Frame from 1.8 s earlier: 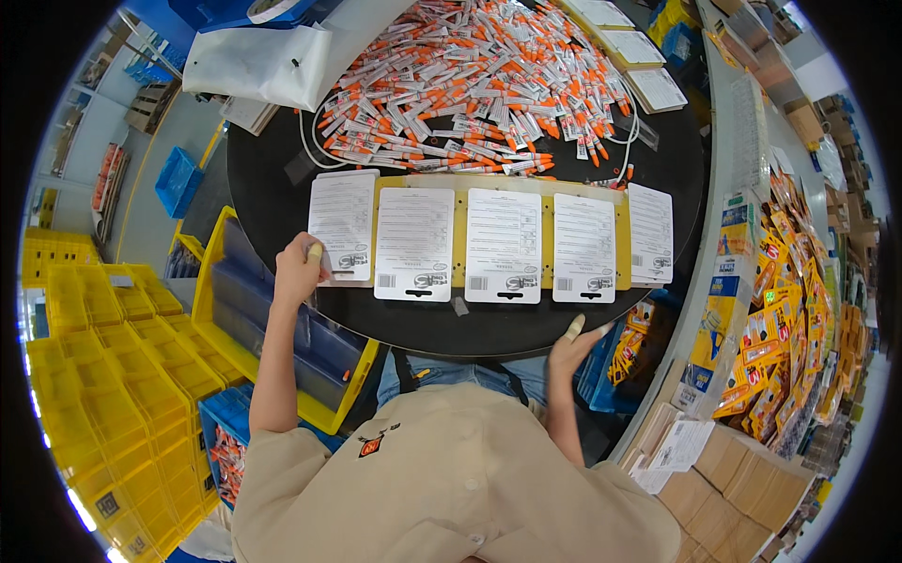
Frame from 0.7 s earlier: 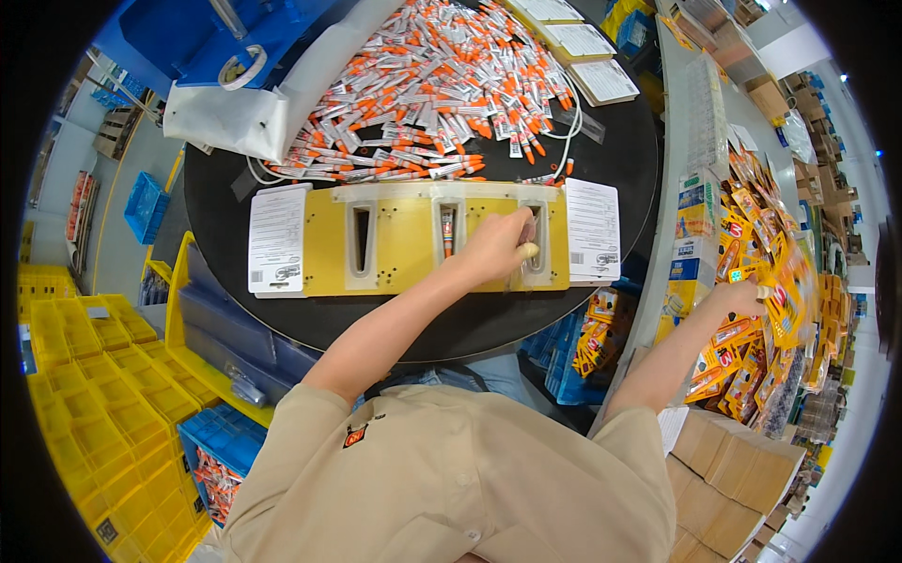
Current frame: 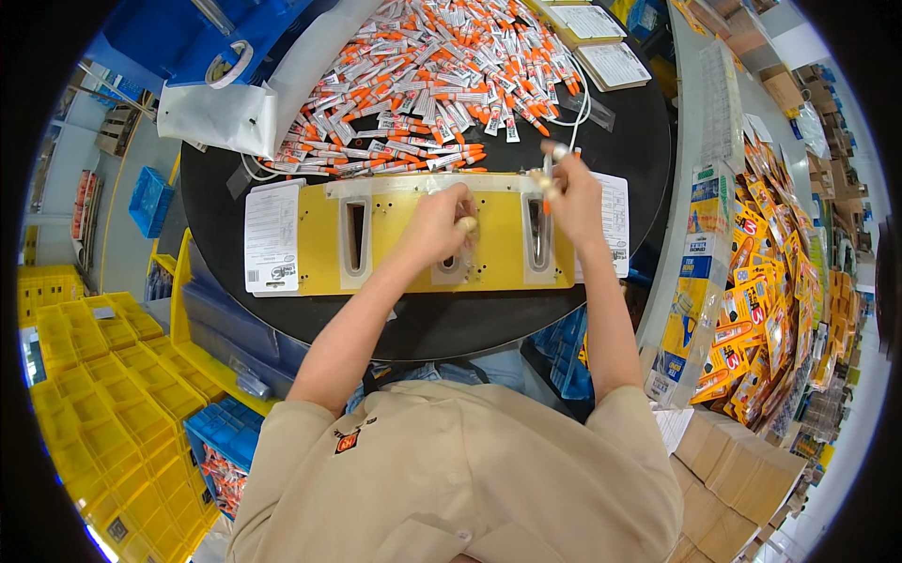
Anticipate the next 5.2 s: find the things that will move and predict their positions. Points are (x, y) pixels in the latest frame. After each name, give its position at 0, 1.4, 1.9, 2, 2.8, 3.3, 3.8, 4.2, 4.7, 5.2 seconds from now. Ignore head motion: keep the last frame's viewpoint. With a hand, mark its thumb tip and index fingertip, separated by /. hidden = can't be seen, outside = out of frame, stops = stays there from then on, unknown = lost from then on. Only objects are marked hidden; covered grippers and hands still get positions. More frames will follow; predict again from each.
yellow three-slot jig: (440, 234) (440, 234) (440, 234) (440, 234) (440, 234) (448, 217) (278, 183) (214, 164) hidden hidden
yellow three-slot jig: (567, 11) (567, 11) (567, 11) (567, 11) (567, 11) outside (578, 93) (570, 182) (453, 225) (446, 226)
stack of white printed cards: (272, 236) (272, 236) (272, 236) (272, 236) (272, 236) (282, 222) (186, 157) hidden hidden hidden
stack of white printed cards: (612, 225) (612, 225) (612, 225) (612, 225) (612, 225) (610, 223) (388, 297) (223, 226) (188, 145) (183, 155)
stack of white printed cards: (613, 66) (613, 66) (613, 66) (613, 66) (613, 66) (621, 71) (562, 198) (440, 257) (287, 243) (273, 242)
stack of white printed cards: hidden hidden hidden hidden hidden hidden hidden (647, 118) (612, 216) (604, 222)
stack of white printed cards: hidden hidden hidden hidden hidden hidden hidden outside (621, 58) (620, 62)
heap of orange-capped glue tubes: (430, 82) (430, 82) (430, 82) (430, 82) (430, 82) (430, 62) (435, 73) (429, 83) (416, 80) (431, 70)
bunch of carded glue packs: hidden hidden hidden hidden hidden hidden hidden (581, 179) (455, 236) (413, 252)
white printed backing card: hidden hidden (612, 215) (610, 214) (426, 247) (457, 229) (265, 189) hidden hidden hidden
white printed backing card: hidden hidden (625, 205) (634, 202) (527, 250) (546, 229) (328, 231) (213, 151) hidden hidden
white printed backing card: hidden hidden hidden (278, 236) (339, 249) (327, 248) (231, 149) hidden hidden hidden
clear plastic blisters: (451, 232) (359, 236) (359, 236) (359, 236) hidden hidden hidden hidden hidden hidden
orange-capped glue tube: (547, 183) (539, 232) (539, 232) (539, 232) hidden hidden hidden hidden hidden hidden
left hand: (480, 222)/(467, 214) (383, 135)/(386, 126) (330, 246)/(337, 213) (299, 230)/(266, 199) (344, 246)/(339, 212) (343, 225)/(329, 189) (304, 325)/(292, 319) (302, 312)/(291, 304) (295, 313)/(286, 307) (231, 320)/(219, 313)
right hand: (535, 178)/(546, 154) (588, 204)/(623, 190) (639, 218)/(649, 205) (645, 223)/(654, 214) (539, 247)/(550, 220) (659, 208)/(652, 224) (527, 328)/(516, 342) (629, 239)/(638, 245) (534, 313)/(552, 314) (463, 288)/(442, 266)

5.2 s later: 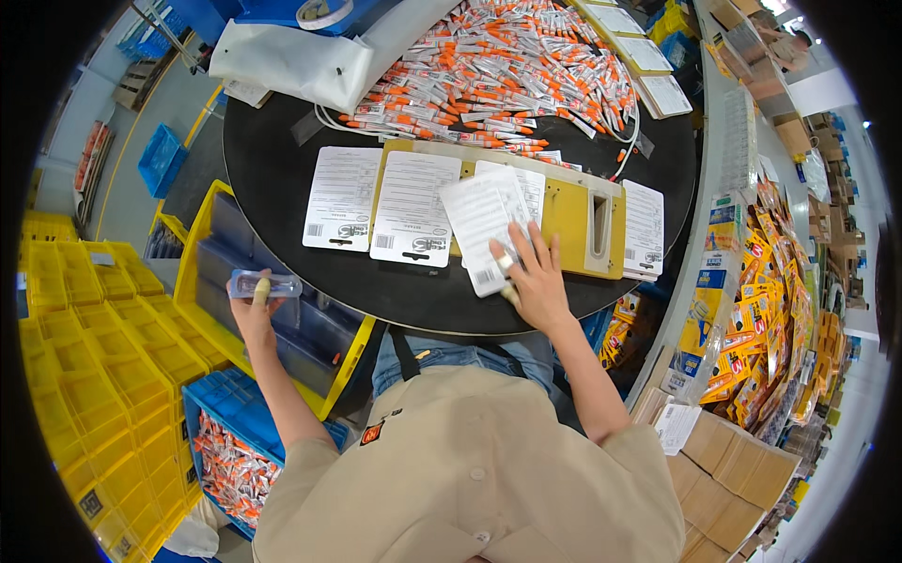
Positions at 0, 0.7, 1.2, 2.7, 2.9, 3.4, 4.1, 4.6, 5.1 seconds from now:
yellow three-slot jig: (507, 208) (507, 208) (507, 208) (507, 208) (507, 208) (507, 208) (507, 208) (507, 208) (401, 194)
yellow three-slot jig: (615, 23) (615, 23) (615, 23) (615, 23) (615, 23) (615, 23) (615, 23) (615, 23) (654, 81)
stack of white printed cards: (342, 198) (342, 198) (342, 198) (342, 198) (342, 198) (342, 198) (342, 198) (342, 198) (289, 115)
stack of white printed cards: (643, 229) (643, 229) (643, 229) (643, 229) (643, 229) (643, 229) (643, 229) (643, 229) (530, 278)
stack of white printed cards: (665, 96) (665, 96) (665, 96) (665, 96) (665, 96) (665, 96) (665, 96) (665, 96) (668, 168)
bunch of carded glue packs: (486, 228) (798, 302) hidden hidden hidden hidden hidden hidden hidden
white printed backing card: hidden hidden hidden hidden hidden (652, 227) (504, 221) (504, 221) (384, 201)
white printed backing card: hidden hidden hidden hidden hidden (670, 217) (579, 227) (575, 234) (443, 239)
white printed backing card: hidden hidden hidden hidden hidden hidden (409, 205) (403, 202) (321, 147)
clear plastic blisters: (265, 286) (602, 221) (571, 217) (438, 197) (438, 197) (438, 197) hidden hidden hidden
orange-capped glue tube: hidden hidden hidden hidden (442, 80) (437, 199) hidden hidden hidden
left hand: (264, 276)/(248, 269) (599, 236)/(595, 209) (579, 222)/(560, 201) (441, 93)/(452, 83) (430, 91)/(442, 82) (390, 171)/(384, 140) (395, 198)/(385, 161) (480, 223)/(478, 175) (414, 157)/(427, 119)
right hand: (529, 268)/(515, 244) (781, 282)/(779, 278) (576, 126)/(580, 119) (550, 197)/(555, 179) (639, 209)/(665, 203) (682, 221)/(691, 218) (596, 221)/(613, 196) (669, 212)/(672, 221) (592, 303)/(579, 307)

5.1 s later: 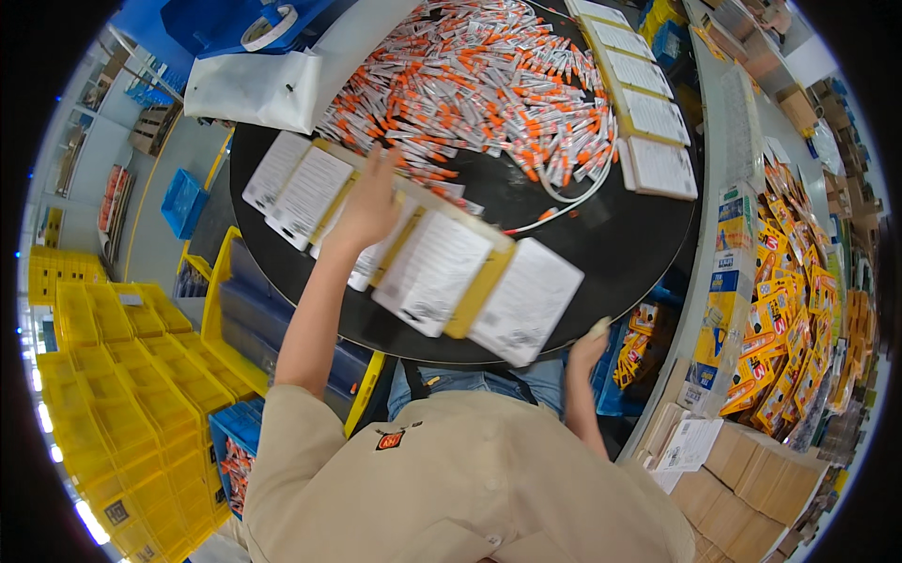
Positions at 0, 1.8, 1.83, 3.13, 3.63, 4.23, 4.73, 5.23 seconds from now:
yellow three-slot jig: (634, 77) (483, 244) stops
stack of white printed cards: (660, 169) (322, 251) stops
bunch of carded glue packs: (641, 76) (577, 159) (629, 163) hidden hidden hidden hidden hidden
white printed backing card: hidden hidden hidden hidden hidden (635, 257) (634, 254) (470, 256)
white printed backing card: hidden hidden hidden hidden hidden hidden (644, 251) (506, 249)
clear plastic blisters: hidden (542, 248) (552, 246) (494, 242) (413, 243) stops
orange-capped glue tube: hidden hidden hidden (597, 249) (497, 246) (495, 244) (495, 244) hidden
left hand: (396, 196)/(403, 158) (531, 260)/(532, 234) (553, 261)/(556, 241) (507, 239)/(471, 219) (432, 224)/(420, 213) (398, 168)/(409, 155) (417, 160)/(426, 156) (418, 236)/(406, 231)
right hand: (601, 319)/(589, 323) (588, 220)/(590, 205) (637, 209)/(642, 196) (585, 230)/(602, 212) (487, 224)/(489, 202) (645, 248)/(659, 239) (657, 251)/(666, 232) (522, 236)/(534, 231)

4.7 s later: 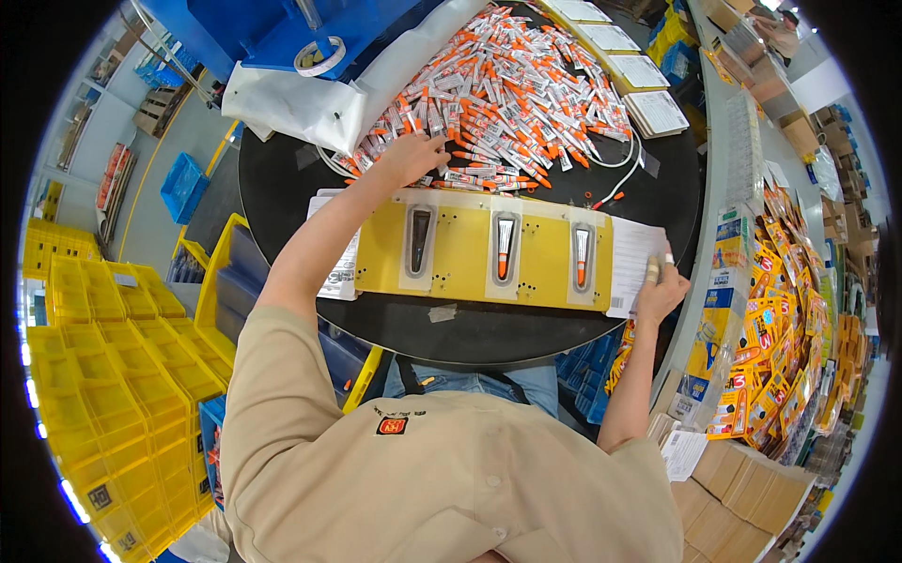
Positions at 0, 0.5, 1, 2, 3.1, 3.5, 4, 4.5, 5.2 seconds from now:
yellow three-slot jig: (606, 39) (606, 39) (606, 39) (642, 88) (504, 246) stops
yellow three-slot jig: (496, 249) (496, 249) (496, 249) (381, 223) hidden hidden hidden hidden hidden
stack of white printed cards: (657, 113) (657, 113) (657, 113) (656, 174) (645, 251) stops
stack of white printed cards: (335, 253) (335, 253) (335, 253) (275, 172) hidden hidden hidden hidden hidden
stack of white printed cards: (634, 270) (634, 270) (634, 270) (525, 312) (260, 124) hidden hidden hidden hidden
heap of orange-capped glue tubes: (496, 99) (496, 99) (496, 99) (473, 104) (486, 103) stops
white printed backing card: hidden hidden hidden hidden (494, 251) (494, 251) (777, 257) hidden hidden
white printed backing card: hidden hidden hidden hidden (577, 264) (485, 250) (777, 257) hidden hidden
white printed backing card: hidden hidden hidden hidden (412, 254) (412, 254) (777, 257) hidden hidden
white printed backing card: (634, 267) (476, 260) (479, 265) (368, 231) hidden hidden hidden hidden hidden
white printed backing card: (644, 265) (513, 254) (557, 271) (441, 276) hidden hidden hidden hidden hidden
white printed backing card: hidden hidden (329, 244) (311, 199) hidden hidden hidden hidden hidden
clear plastic blisters: hidden hidden hidden hidden (320, 263) (299, 258) (576, 261) (587, 253) (516, 246)
left hand: (430, 162)/(438, 158) (427, 236)/(415, 230) (322, 235)/(298, 221) (403, 243)/(397, 210) (317, 240)/(317, 240) (277, 211)/(287, 214) (576, 276)/(576, 261) (594, 257)/(571, 233) (525, 245)/(494, 221)
right hand: (656, 266)/(666, 248) (530, 243)/(541, 239) (574, 264)/(585, 237) (613, 323)/(605, 325) (592, 314)/(623, 299) (490, 297)/(476, 275) (771, 280)/(774, 278) (570, 153)/(580, 143) (574, 167)/(582, 166)

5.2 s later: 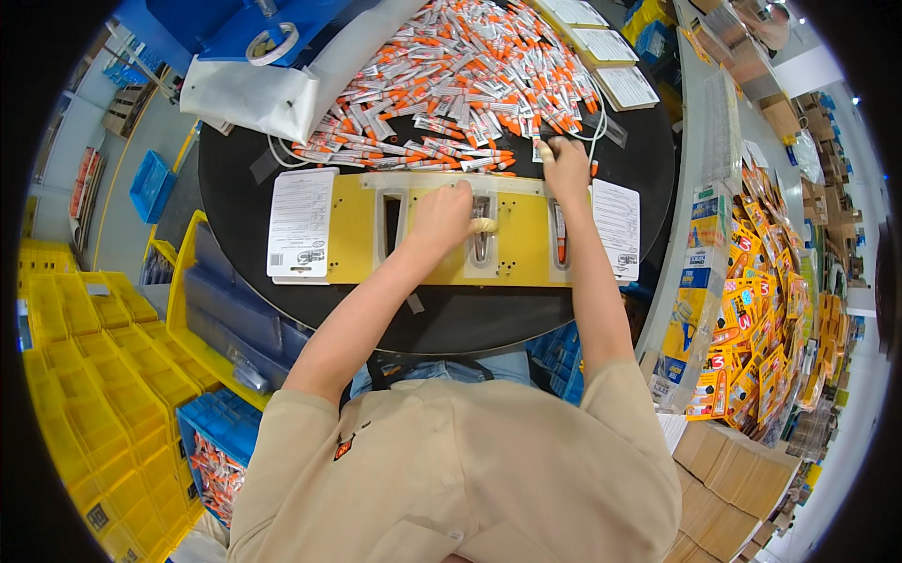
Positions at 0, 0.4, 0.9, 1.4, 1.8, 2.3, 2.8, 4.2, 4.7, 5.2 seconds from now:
yellow three-slot jig: (575, 17) (575, 17) (575, 17) (575, 17) (575, 17) (575, 17) (575, 17) (478, 227) (468, 223) (468, 223)
stack of white printed cards: (617, 229) (617, 229) (617, 229) (617, 229) (617, 229) (617, 229) (617, 229) (220, 121) (211, 126) hidden
stack of white printed cards: (624, 87) (624, 87) (624, 87) (624, 87) (624, 87) (624, 87) (624, 87) (318, 233) (300, 223) (300, 223)
white printed backing card: hidden hidden hidden hidden hidden hidden hidden (483, 240) (458, 235) (391, 185)
white printed backing card: hidden hidden hidden hidden hidden hidden hidden (561, 242) (545, 225) (390, 186)
white printed backing card: hidden hidden hidden hidden hidden hidden hidden (393, 239) (371, 229) (391, 185)
white printed backing card: hidden hidden hidden (619, 227) (517, 235) (457, 245) (457, 245) hidden hidden hidden
white printed backing card: hidden hidden hidden hidden (564, 208) (551, 243) (540, 245) hidden hidden hidden
white printed backing card: hidden hidden hidden hidden (307, 221) (369, 241) (368, 243) hidden hidden hidden
clear plastic blisters: (481, 228) (395, 226) (393, 225) (393, 225) (393, 225) hidden hidden hidden hidden hidden
clear plastic blisters: hidden hidden hidden hidden hidden hidden hidden (269, 335) (327, 356) (363, 359)
orange-capped glue tube: (540, 148) (486, 208) (482, 233) (482, 233) (482, 233) hidden hidden hidden hidden hidden
left hand: (490, 227)/(457, 203) (416, 210)/(402, 188) (400, 116)/(398, 104) (399, 248)/(387, 233) (302, 213)/(262, 190) (355, 237)/(350, 205) (399, 245)/(390, 205) (270, 337)/(266, 336) (326, 359)/(307, 325) (379, 369)/(367, 335)
right hand: (541, 145)/(550, 144) (497, 207)/(483, 192) (558, 214)/(574, 189) (631, 228)/(642, 216) (581, 232)/(592, 218) (570, 245)/(580, 222) (652, 209)/(665, 222) (565, 310)/(567, 317) (533, 277)/(539, 243) (447, 232)/(430, 213)

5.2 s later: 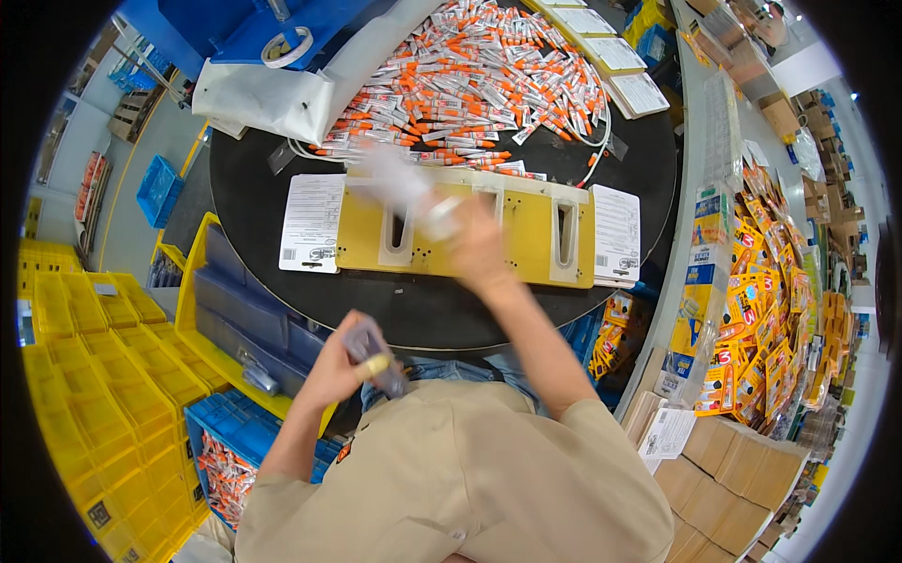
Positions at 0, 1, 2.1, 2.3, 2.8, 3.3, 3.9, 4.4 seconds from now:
clear plastic blisters: (375, 355) (531, 233) (467, 262) (472, 269) (458, 263) (428, 290) (431, 277) (397, 222)
orange-capped glue tube: hidden (593, 162) (500, 243) (511, 245) (500, 251) (488, 258) (534, 242) (562, 232)
left hand: (391, 363)/(379, 331) (548, 231)/(529, 210) (477, 248)/(470, 228) (485, 253)/(484, 235) (478, 246)/(464, 227) (455, 272)/(445, 233) (438, 272)/(427, 260) (394, 231)/(370, 193)
right hand: (456, 230)/(440, 212) (594, 162)/(597, 137) (499, 253)/(498, 200) (494, 252)/(494, 230) (485, 259)/(482, 248) (456, 249)/(463, 249) (466, 270)/(462, 259) (574, 244)/(573, 211)

